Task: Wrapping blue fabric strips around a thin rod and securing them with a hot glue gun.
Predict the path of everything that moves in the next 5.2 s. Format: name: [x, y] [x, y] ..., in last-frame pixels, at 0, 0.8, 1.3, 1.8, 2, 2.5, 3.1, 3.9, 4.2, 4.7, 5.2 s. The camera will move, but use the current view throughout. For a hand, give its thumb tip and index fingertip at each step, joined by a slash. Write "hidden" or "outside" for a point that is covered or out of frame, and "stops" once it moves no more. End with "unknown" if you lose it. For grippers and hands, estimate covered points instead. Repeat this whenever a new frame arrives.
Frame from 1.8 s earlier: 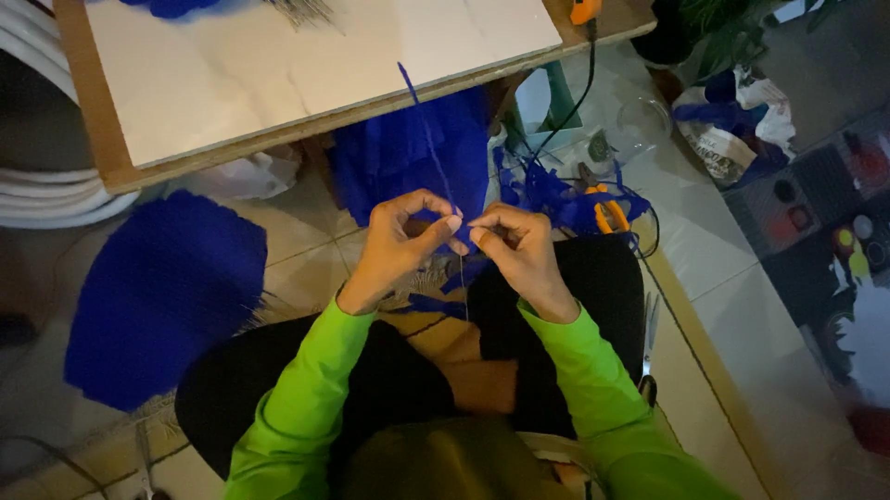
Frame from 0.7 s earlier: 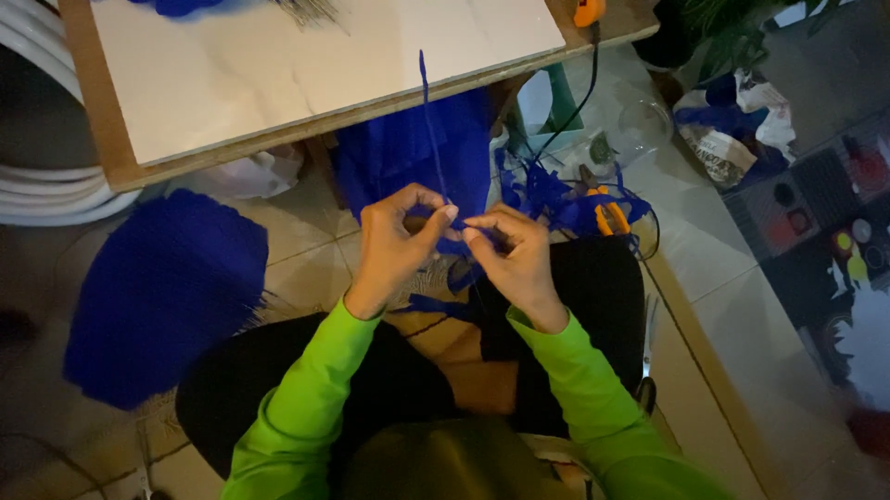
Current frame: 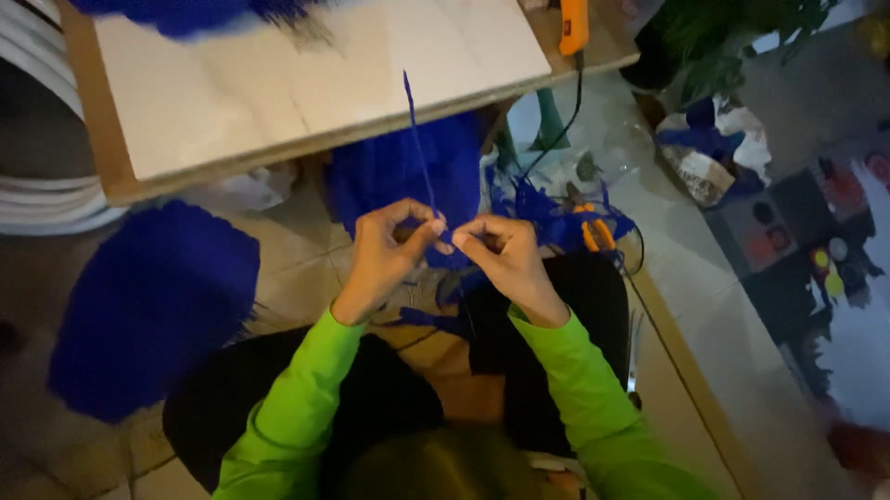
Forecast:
thin rod wrapped in blue fabric strip: [421, 158] [387, 150] [351, 126] [380, 138] [379, 136] [379, 135] [380, 135] [383, 136] [381, 136] [377, 137] [373, 140]
orange hot glue gun: [573, 24] outside [538, 216] [503, 253] [505, 253] [501, 258] [503, 259] [504, 262] [506, 264] [505, 268] [582, 152]
left hand: [441, 220]/[438, 220] [410, 198]/[406, 200] [392, 181]/[386, 187] [414, 197]/[411, 199] [412, 196]/[410, 201] [412, 195]/[410, 200] [412, 196]/[411, 199] [416, 199]/[415, 199] [414, 196]/[412, 200] [413, 197]/[412, 200] [410, 196]/[405, 204]
right hand: [458, 240]/[450, 242] outside [515, 232]/[522, 248] [490, 267]/[492, 278] [493, 271]/[503, 287] [493, 268]/[512, 280] [489, 273]/[516, 277] [493, 276]/[517, 285] [498, 279]/[518, 286] [497, 278]/[507, 302] [583, 168]/[568, 163]

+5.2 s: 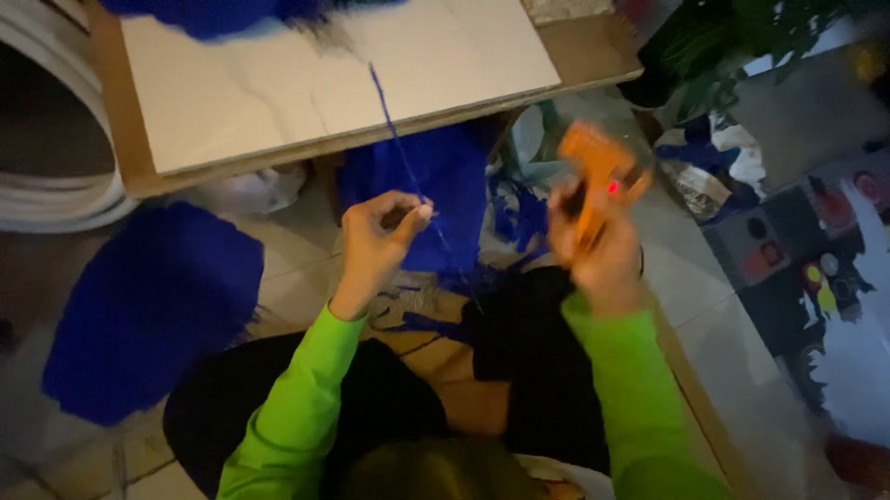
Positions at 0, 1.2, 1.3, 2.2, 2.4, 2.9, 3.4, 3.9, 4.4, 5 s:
thin rod wrapped in blue fabric strip: [400, 150] [389, 149] [389, 154] [392, 151] [399, 141] [388, 152] [394, 151] [392, 155] [417, 145] [386, 162]
orange hot glue gun: [602, 169] [591, 60] stops
left hand: [433, 205]/[427, 212] [424, 201]/[423, 208] [425, 203]/[422, 210] [437, 213]/[427, 215] [442, 214]/[434, 215] [443, 215]/[430, 208] [444, 209]/[437, 214] [446, 216]/[439, 215] [455, 215]/[453, 213] [454, 218]/[438, 224]
right hand: [599, 186]/[583, 181] [481, 184]/[454, 169] [464, 197]/[433, 189] [469, 218]/[454, 223] [468, 222]/[456, 226] [470, 221]/[454, 229] [466, 219]/[451, 227] [466, 223]/[454, 227] [462, 230]/[453, 238] [470, 226]/[462, 241]

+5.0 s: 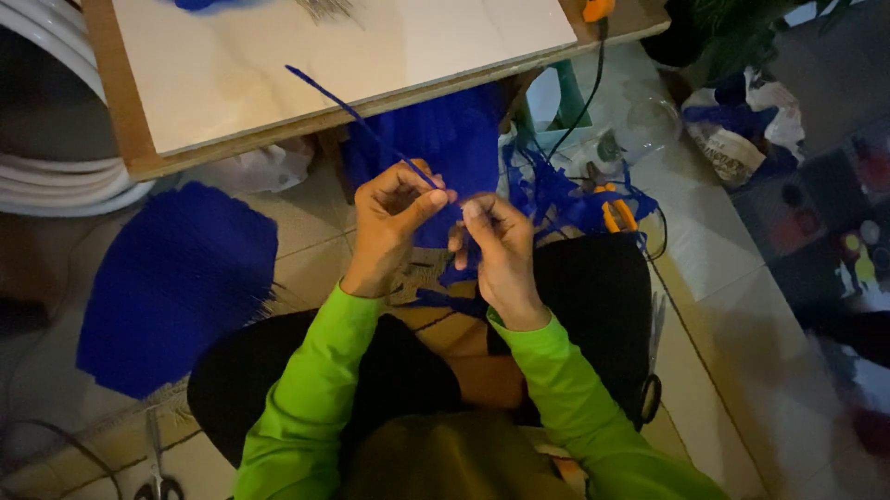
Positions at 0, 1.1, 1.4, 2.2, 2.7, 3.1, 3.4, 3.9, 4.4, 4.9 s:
thin rod wrapped in blue fabric strip: [375, 135] [388, 146] [383, 151] [414, 134] [406, 135] [404, 137] [413, 133] [436, 120] [424, 123] [444, 109]
left hand: [450, 193]/[434, 200] [423, 162]/[423, 177] [409, 166]/[416, 174] [450, 195]/[458, 200] [452, 200]/[447, 211] [457, 200]/[447, 216] [459, 197]/[450, 207] [461, 201]/[469, 203] [460, 197]/[448, 208] [454, 202]/[458, 205]
right hand: [469, 201]/[461, 217] [457, 211]/[456, 213] [455, 214]/[454, 216] [468, 211]/[463, 216] [466, 213]/[463, 221] [477, 210]/[470, 216] [470, 214]/[468, 212] [459, 216]/[464, 221] [465, 220]/[462, 221] [451, 222]/[453, 223]

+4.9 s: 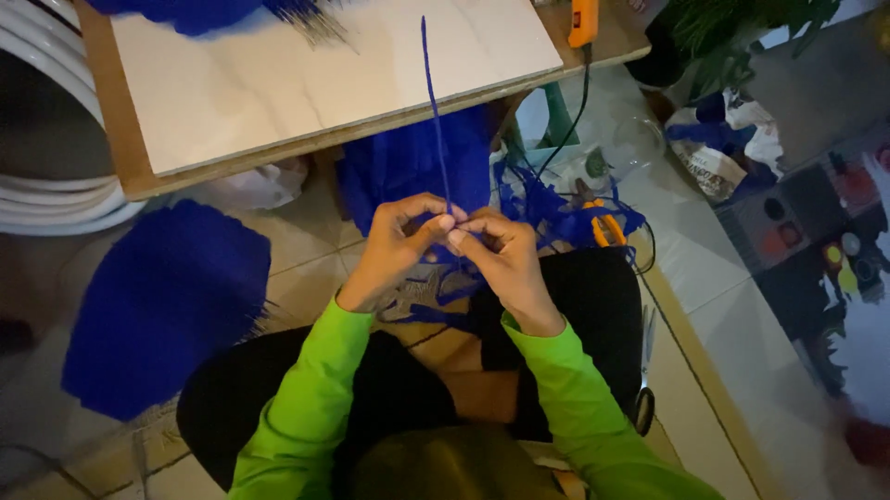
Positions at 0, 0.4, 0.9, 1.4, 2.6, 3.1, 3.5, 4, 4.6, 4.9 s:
thin rod wrapped in blue fabric strip: [438, 128] [415, 130] [431, 121] [428, 118] [419, 131] [417, 132] [447, 117] [438, 117] [416, 120] [438, 116]
right hand: [447, 237]/[449, 237] [456, 233]/[453, 233] [456, 232]/[450, 234] [463, 228]/[460, 228] [466, 233]/[462, 236] stops

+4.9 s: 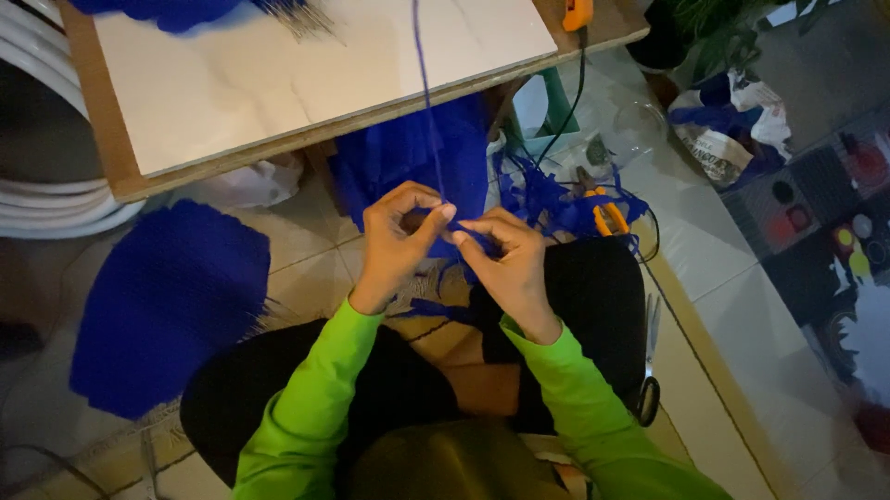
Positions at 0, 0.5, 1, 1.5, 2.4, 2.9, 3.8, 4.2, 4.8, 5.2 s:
thin rod wrapped in blue fabric strip: [428, 108] [425, 112] [419, 110] [456, 113] [432, 110] [428, 113] [445, 114] [397, 102] [327, 113] [322, 108]
orange hot glue gun: [577, 14] [577, 14] [577, 14] [577, 14] [577, 14] [577, 14] [577, 14] [577, 14] [577, 14] outside
left hand: [450, 202]/[444, 207] [451, 213]/[453, 220] [452, 210]/[448, 213] [456, 218]/[455, 219] [457, 212]/[451, 220] [460, 213]/[451, 216] [459, 234]/[461, 234] [440, 213]/[437, 203] [404, 186]/[404, 193] [402, 178]/[397, 184]
right hand: [458, 235]/[458, 228] [455, 231]/[453, 232] [458, 234]/[461, 231] [456, 235]/[457, 238] [458, 232]/[455, 228] [461, 231]/[463, 228] [454, 247]/[462, 254] [442, 226]/[447, 232] [516, 110]/[522, 102] outside

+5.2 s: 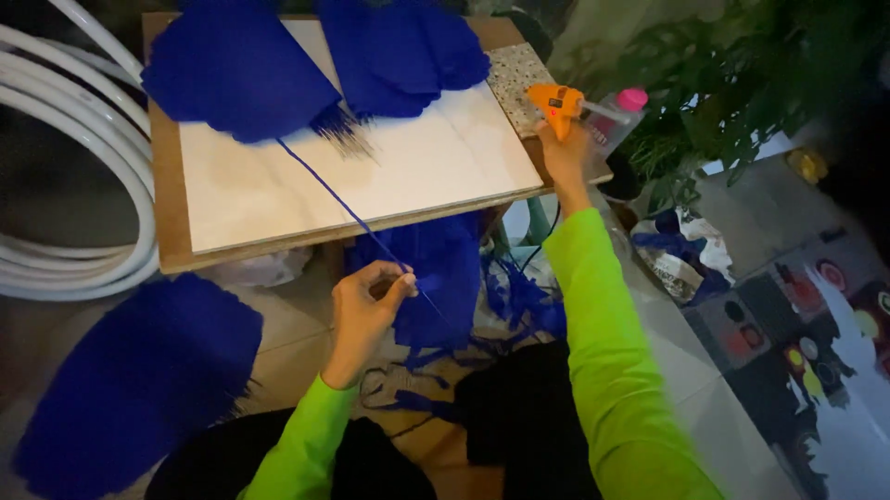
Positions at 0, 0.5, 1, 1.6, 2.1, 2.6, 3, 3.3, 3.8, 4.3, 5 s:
thin rod wrapped in blue fabric strip: [355, 217] [336, 218] [350, 218] [349, 217] [349, 217] [347, 217] [350, 218] [350, 219] [345, 220] [356, 214] [355, 217]
orange hot glue gun: [558, 106] [512, 310] [484, 330] [486, 334] [490, 334] [491, 335] [492, 336] [493, 336] [498, 335] [589, 221] [542, 106]
left hand: [414, 276]/[409, 282] [399, 275]/[391, 277] [405, 283]/[400, 284] [407, 281]/[402, 283] stops
right hand: [537, 124]/[547, 133] [505, 323]/[500, 326] [478, 345]/[475, 354] [480, 350]/[490, 365] [484, 354]/[498, 368] [486, 352]/[501, 366] [488, 352]/[502, 356] [489, 353]/[502, 358] [496, 349]/[495, 357] [589, 245]/[568, 233] [534, 124]/[539, 125]

